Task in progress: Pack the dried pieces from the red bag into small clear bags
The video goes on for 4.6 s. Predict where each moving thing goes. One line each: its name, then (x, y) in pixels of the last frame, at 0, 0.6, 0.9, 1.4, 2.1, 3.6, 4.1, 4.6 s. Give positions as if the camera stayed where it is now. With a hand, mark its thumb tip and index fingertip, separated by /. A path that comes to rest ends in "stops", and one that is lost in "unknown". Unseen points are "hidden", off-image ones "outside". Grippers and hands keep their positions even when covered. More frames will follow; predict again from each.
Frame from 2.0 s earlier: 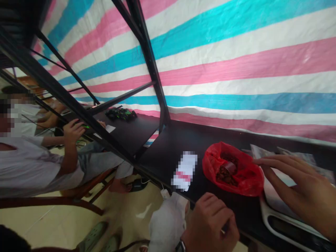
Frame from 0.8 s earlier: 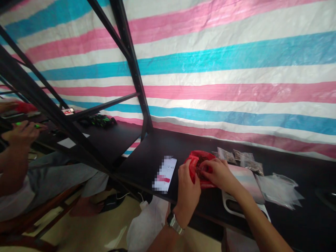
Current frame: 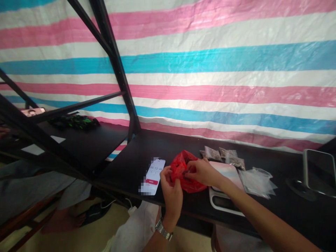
small clear plastic cup: (187, 172) (192, 166) (193, 167) (191, 173) (188, 171) (186, 158) (187, 157) (189, 158)
small clear zip bag: hidden hidden hidden (259, 178) (202, 185) (190, 170) (189, 168) (190, 167)
left hand: (176, 176)/(170, 167) (193, 175)/(188, 161) (193, 169)/(191, 163) (192, 176)/(190, 167) (191, 176)/(190, 166) (186, 162)/(193, 155) (185, 161)/(194, 152) (187, 161)/(195, 146)
right hand: (186, 175)/(188, 174) (194, 161)/(193, 165) (199, 160)/(198, 164) (263, 171)/(264, 173) (202, 169)/(201, 175) (194, 160)/(191, 160) (193, 160)/(192, 159) (195, 159)/(190, 154)

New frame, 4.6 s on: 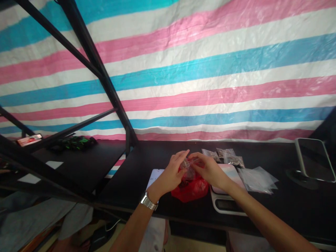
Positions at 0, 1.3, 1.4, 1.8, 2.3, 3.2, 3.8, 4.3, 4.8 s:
small clear plastic cup: (185, 165) (188, 161) (186, 161) (186, 161) (188, 162) (249, 163) hidden hidden (189, 164)
small clear zip bag: (188, 173) (188, 171) (186, 171) (186, 171) (187, 171) (174, 170) (175, 174) (166, 169) (177, 173)
left hand: (185, 168)/(190, 151) (194, 169)/(186, 162) (194, 170)/(184, 161) (193, 170)/(184, 161) (193, 171)/(184, 160) (177, 170)/(172, 162) (177, 172)/(175, 167) (166, 163)/(170, 167) (179, 173)/(174, 166)
right hand: (191, 164)/(187, 160) (183, 162)/(186, 157) (182, 162)/(185, 157) (181, 163)/(185, 157) (183, 163)/(188, 157) (245, 163)/(247, 153) (190, 165)/(186, 166) (186, 171)/(178, 170) (188, 163)/(189, 158)

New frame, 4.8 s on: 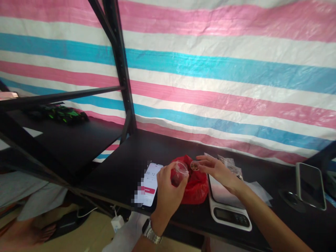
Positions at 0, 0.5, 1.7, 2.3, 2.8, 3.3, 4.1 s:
small clear plastic cup: (195, 166) (193, 167) (191, 174) (190, 172) (193, 170) (192, 176) (198, 170)
small clear zip bag: (180, 172) (186, 177) (179, 185) (184, 184) (175, 182) (177, 185) (183, 184)
left hand: (183, 173)/(178, 164) (192, 178)/(185, 167) (187, 182)/(179, 174) (190, 182)/(181, 171) (183, 181)/(176, 172) (184, 181)/(177, 174) (189, 184)/(180, 172)
right hand: (196, 165)/(194, 159) (196, 172)/(191, 162) (190, 173)/(188, 170) (192, 176)/(187, 165) (193, 171)/(189, 169) (194, 180)/(188, 175) (200, 167)/(199, 160)

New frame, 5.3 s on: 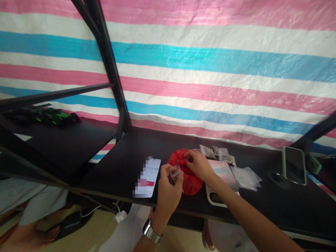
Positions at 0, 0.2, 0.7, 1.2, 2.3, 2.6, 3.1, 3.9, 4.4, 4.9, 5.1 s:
small clear zip bag: (174, 174) (168, 171) (168, 172) (171, 172) (170, 172) (177, 173) (178, 172) (181, 172) (185, 169) (196, 169) (221, 161)
left hand: (181, 170)/(174, 168) (174, 166)/(168, 165) (170, 165)/(165, 165) (174, 166)/(168, 164) (176, 168)/(168, 164) (181, 171)/(176, 164) (180, 170)/(175, 162) (184, 172)/(176, 157) (177, 167)/(182, 159) (183, 163)/(185, 160) (200, 183)/(203, 179)
right hand: (187, 160)/(183, 159) (183, 159)/(179, 158) (184, 167)/(184, 168) (182, 166)/(183, 169) (185, 165)/(182, 166) (188, 157)/(187, 156) (189, 165)/(184, 161) (186, 171)/(184, 170) (193, 162)/(191, 163) (208, 157)/(209, 152) (229, 155)/(231, 153)

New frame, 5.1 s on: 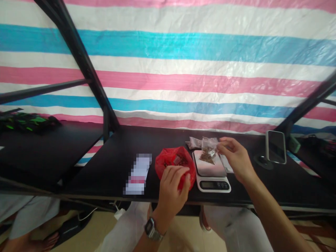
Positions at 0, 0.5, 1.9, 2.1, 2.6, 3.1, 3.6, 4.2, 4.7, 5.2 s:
small clear zip bag: (208, 150) (211, 160) (211, 160) (205, 159) (187, 168) (193, 171) (196, 171) (198, 172) (207, 152) (212, 142)
left hand: (187, 174)/(190, 170) (189, 175)/(193, 170) (181, 180)/(189, 182) (183, 173)/(185, 166) (180, 164)/(182, 165) (186, 164)/(188, 167) (188, 163)/(190, 165) (192, 164)/(196, 167) (167, 180)/(171, 175) (139, 188)/(135, 181)
right hand: (214, 145)/(217, 142) (229, 152)/(228, 150) (215, 150)/(211, 147) (209, 153)/(206, 149) (191, 162)/(191, 155) (196, 160)/(198, 155) (197, 161)/(198, 151) (196, 160)/(200, 153) unknown

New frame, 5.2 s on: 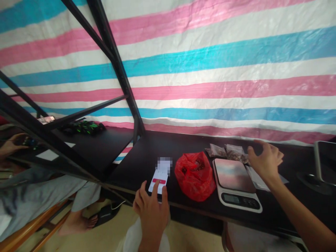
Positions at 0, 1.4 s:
right hand: (248, 147)/(252, 141) (222, 158)/(216, 160)

